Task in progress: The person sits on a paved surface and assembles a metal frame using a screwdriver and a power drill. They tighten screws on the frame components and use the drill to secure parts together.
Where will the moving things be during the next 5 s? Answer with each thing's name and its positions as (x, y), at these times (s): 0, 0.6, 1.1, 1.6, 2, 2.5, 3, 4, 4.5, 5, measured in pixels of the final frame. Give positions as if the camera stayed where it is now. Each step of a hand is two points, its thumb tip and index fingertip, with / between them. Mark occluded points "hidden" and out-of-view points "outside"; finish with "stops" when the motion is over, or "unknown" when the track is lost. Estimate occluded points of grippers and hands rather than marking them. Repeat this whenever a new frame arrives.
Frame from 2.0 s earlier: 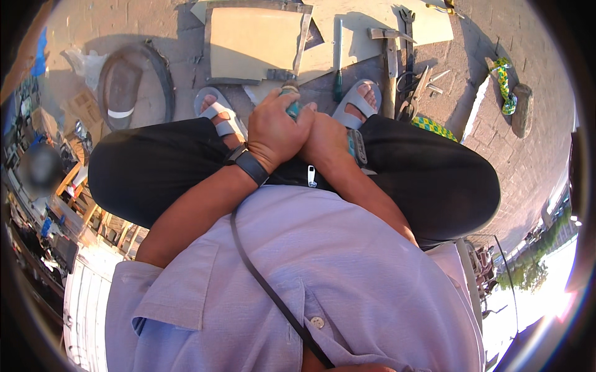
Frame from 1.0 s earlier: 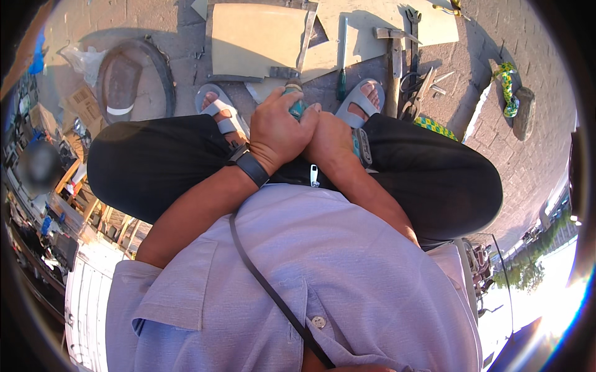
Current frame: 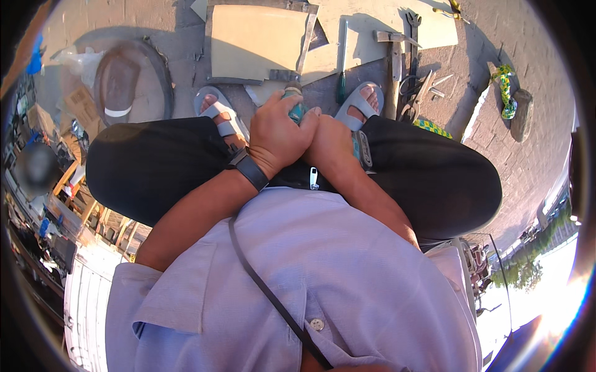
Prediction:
teal cordless power drill: (298, 112) (298, 107) (299, 108) (297, 104) (298, 98) (293, 99) (295, 97) (405, 90) (422, 111) (348, 57)
metal frame with beige panel: (259, 42) (259, 42) (259, 42) (259, 42) (259, 42) (331, 39) (333, 42) (335, 42) (328, 31) (245, 24)
left hand: (313, 110)/(299, 98) (313, 106)/(298, 96) (313, 106)/(300, 96) (312, 102)/(298, 92) (315, 91)/(298, 89) (296, 61)/(278, 70) (305, 61)/(284, 63) (309, 55)/(297, 55) (300, 36)/(300, 39) (258, 43)/(259, 43)
right hand: (301, 131)/(312, 125) (300, 129)/(313, 123) (302, 127)/(311, 123) (301, 124)/(309, 119) (303, 123)/(310, 119) (308, 122)/(317, 114) (312, 119)/(319, 112) (371, 109)/(388, 91) (384, 120)/(394, 110) (341, 77)/(362, 69)

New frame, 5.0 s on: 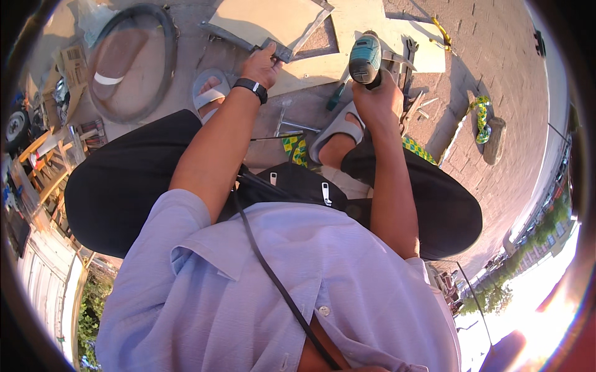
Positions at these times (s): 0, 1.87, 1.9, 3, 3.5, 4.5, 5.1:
metal frame with beige panel: (267, 20) (258, 32) (258, 32) (242, 30) (235, 23) (231, 29) (236, 15)
long green-handled screwdriver: (337, 93) (337, 94) (336, 94) (338, 58) (328, 36) (323, 28) (333, 6)
left hand: (271, 43)/(271, 44) (287, 56)/(286, 22) (287, 56)/(286, 22) (210, 13)/(207, 18) (268, 21)/outside (273, 27)/outside (269, 27)/outside
right hand: (356, 78)/(372, 76) (343, 90)/(356, 88) (340, 92)/(354, 92) (316, 65)/(319, 66) (302, 33)/(306, 27) (295, 27)/(296, 19) (301, 9)/(302, 9)

